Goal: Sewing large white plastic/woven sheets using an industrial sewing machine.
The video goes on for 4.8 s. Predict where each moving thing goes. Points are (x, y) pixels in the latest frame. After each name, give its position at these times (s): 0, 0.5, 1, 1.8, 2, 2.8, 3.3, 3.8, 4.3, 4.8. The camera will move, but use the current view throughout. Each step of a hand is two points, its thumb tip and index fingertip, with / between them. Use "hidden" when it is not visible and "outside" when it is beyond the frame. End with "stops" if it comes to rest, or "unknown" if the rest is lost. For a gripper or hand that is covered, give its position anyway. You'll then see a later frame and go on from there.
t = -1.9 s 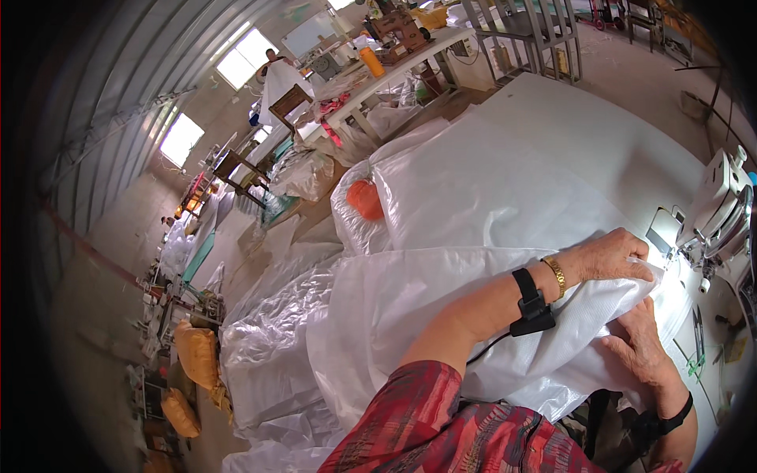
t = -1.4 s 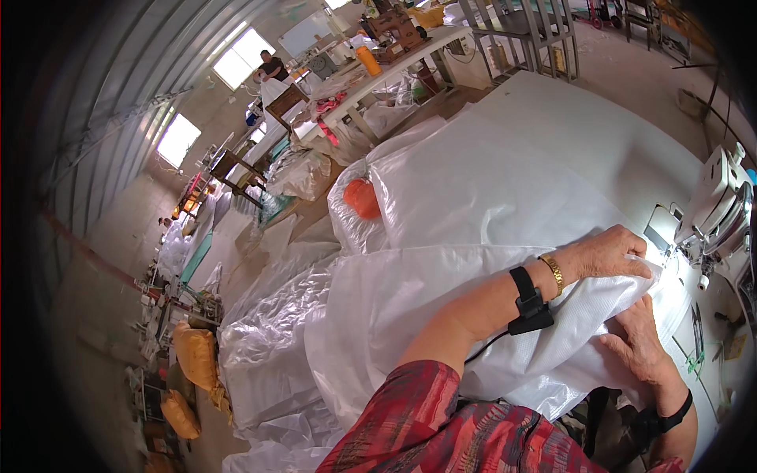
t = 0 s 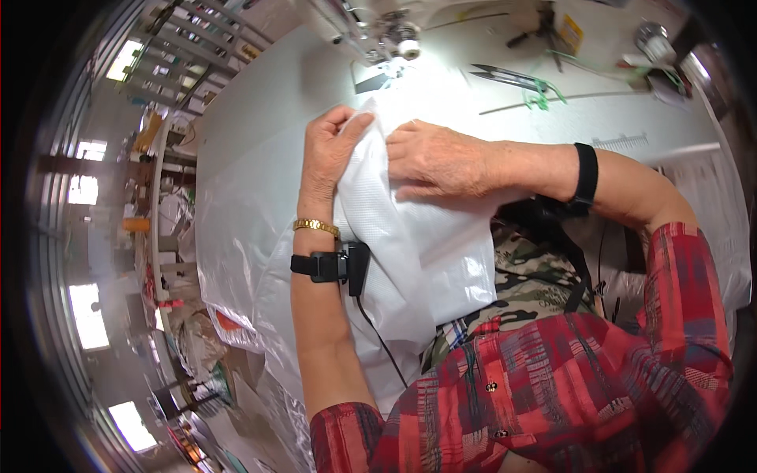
white woven plastic sheet with clear liner: (378, 260) (382, 264) (384, 257) (388, 309) (388, 313) (390, 320) (389, 333) (375, 347) (390, 354) (384, 332)
left hand: (372, 117)/(364, 131) (375, 133)/(367, 148) (371, 140)/(369, 147) (418, 185)/(409, 177) (418, 186)/(408, 181) (414, 185)/(403, 184) (352, 247)/(341, 248) (325, 230)/(308, 226) (364, 230)/(352, 202) (289, 175)/(284, 170)
right hand: (406, 198)/(403, 181) (432, 113)/(436, 91) (421, 109)/(429, 95) (418, 159)/(401, 149) (426, 169)/(409, 156) (430, 197)/(419, 176) (515, 142)/(500, 128) (541, 218)/(525, 202) (477, 176)/(459, 170) (440, 282)/(421, 277)

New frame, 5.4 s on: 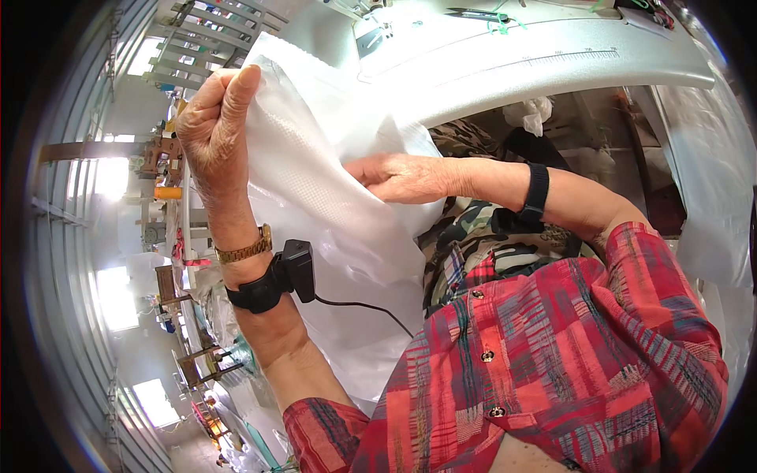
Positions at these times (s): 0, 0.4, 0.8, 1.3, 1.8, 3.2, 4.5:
white woven plastic sheet with clear liner: (343, 225) (330, 212) (333, 204) (335, 209) (348, 218) (330, 195) (350, 196)
left hand: (249, 67)/(258, 79) (212, 81)/(224, 97) (196, 83)/(211, 99) (193, 77)/(208, 78) (177, 101)/(198, 98) (175, 65)/(195, 69) (288, 43)/(291, 54)
right hand: (353, 200)/(331, 194) (375, 160)/(370, 160) (430, 135)/(439, 124) (381, 150)/(363, 142) (337, 123)/(336, 121) (365, 85)/(380, 67) (312, 51)/(315, 69)

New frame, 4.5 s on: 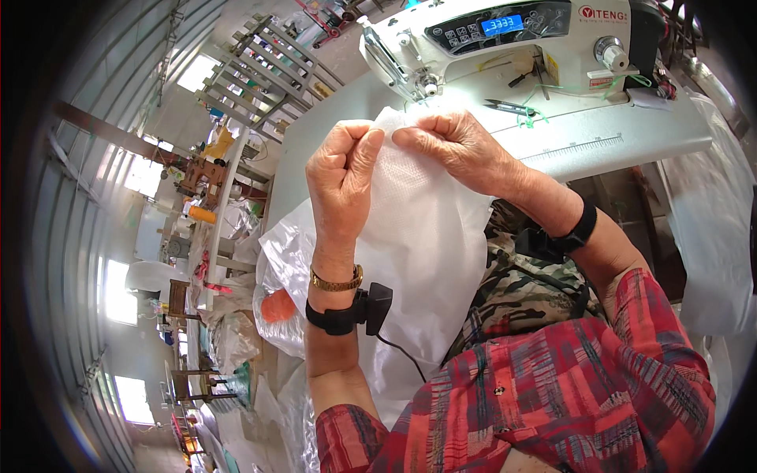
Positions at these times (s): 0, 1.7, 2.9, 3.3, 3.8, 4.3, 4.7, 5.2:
white woven plastic sheet with clear liner: (408, 254) (409, 258) (417, 256) (417, 246) (420, 247) (414, 253) (410, 244) (403, 237)
left hand: (379, 129)/(377, 135) (380, 99)/(376, 118) (426, 118)/(429, 130) (437, 125)/(435, 137) (433, 124)/(423, 123) (456, 160)/(438, 136) (453, 159)/(439, 137) (448, 156)/(438, 139)
right hand: (395, 139)/(391, 151) (469, 214)/(482, 209) (454, 149)/(445, 123) (451, 145)/(455, 136) (449, 141)/(448, 138) (442, 138)/(445, 132) (446, 142)/(447, 134) (450, 138)/(452, 133)

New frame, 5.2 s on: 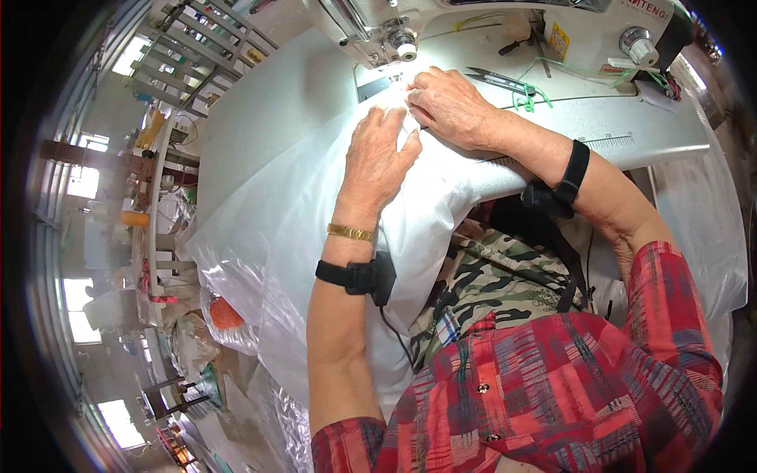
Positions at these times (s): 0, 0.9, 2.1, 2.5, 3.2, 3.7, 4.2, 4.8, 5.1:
white woven plastic sheet with clear liner: (361, 236) (359, 243) (367, 278) (355, 270) (379, 269) (370, 284) (357, 268) (341, 276) (334, 301)
left hand: (414, 135)/(400, 112) (401, 130)/(401, 113) (404, 287)/(368, 260) (394, 333)/(380, 328) (252, 354)/(251, 353) (363, 323)/(330, 323) (348, 326)/(312, 333) (306, 452)/(286, 437) (265, 469)/(260, 455)
right hand: (415, 110)/(416, 104) (405, 61)/(405, 65) (485, 199)/(472, 191) (437, 203)/(428, 179) (526, 263)/(514, 254) (508, 306)/(531, 296) (481, 253)/(477, 238) (358, 299)/(352, 295) (392, 447)/(387, 434)

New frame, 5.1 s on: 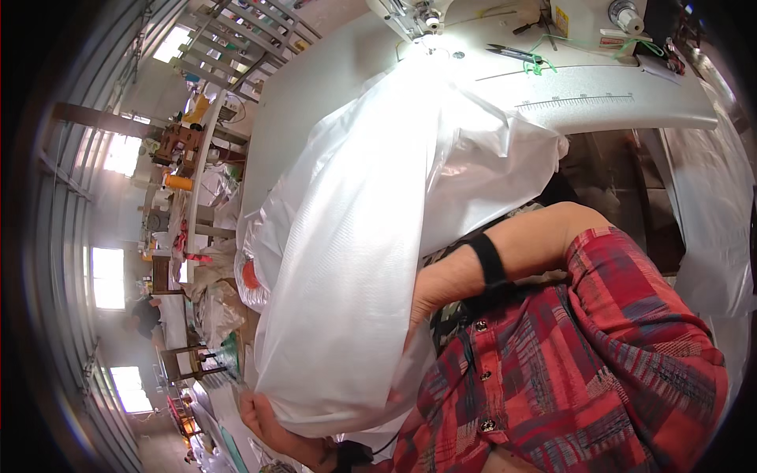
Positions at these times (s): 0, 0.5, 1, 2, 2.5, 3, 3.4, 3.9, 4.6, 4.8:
white woven plastic sheet with clear liner: (361, 236) (380, 240) (371, 285) (368, 305) (357, 317) (350, 288) (388, 260) (400, 244) (399, 229) (391, 227)
left hand: (258, 401)/(258, 388) (329, 331)/(331, 345) (328, 335)/(335, 345) (431, 343)/(433, 344) (315, 444)/(307, 437) (253, 401)/(250, 397) (298, 375)/(301, 378) (427, 276)/(418, 271) (409, 267)/(400, 259) (413, 263)/(404, 256)
right hand: (393, 390)/(391, 382) (414, 214)/(425, 239) (400, 235)/(408, 247) (327, 260)/(320, 286) (351, 250)/(337, 247) (407, 259)/(402, 282) (409, 240)/(415, 237) (471, 217)/(465, 224) (451, 158)/(447, 140) (442, 182)/(439, 174)

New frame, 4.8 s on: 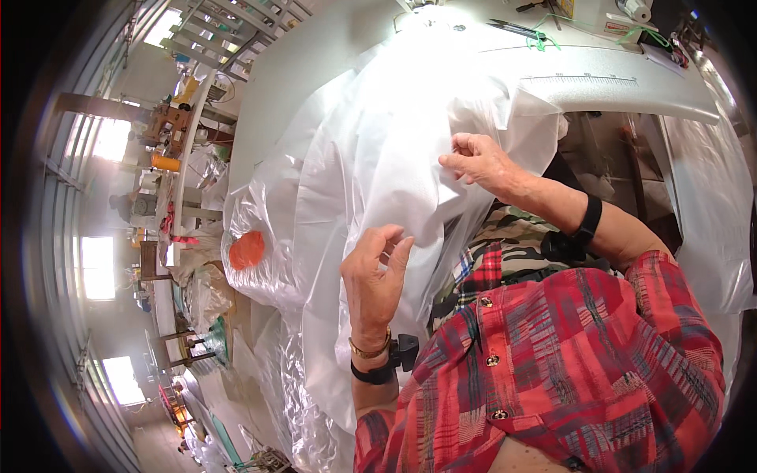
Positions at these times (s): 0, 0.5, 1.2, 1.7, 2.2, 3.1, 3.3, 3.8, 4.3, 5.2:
white woven plastic sheet with clear liner: (384, 201) (394, 196) (397, 221) (399, 223) (399, 225) (415, 192) (411, 193) (418, 175) (415, 197) (429, 206)
left hand: (409, 239)/(399, 232) (449, 255)/(431, 230) (388, 218)/(391, 214) (389, 221)/(391, 220) (402, 226)/(397, 230) (429, 225)/(427, 248) (416, 226)/(411, 241) (370, 209)/(374, 210) (403, 215)/(409, 212) (446, 213)/(444, 224)
right hand: (441, 155)/(437, 147) (444, 308)/(430, 296) (490, 232)/(484, 222) (485, 249)/(479, 237) (475, 292)/(482, 278) (455, 308)/(457, 296) (498, 204)/(492, 202) (544, 121)/(544, 112) (529, 223)/(533, 210) (578, 181)/(569, 190)

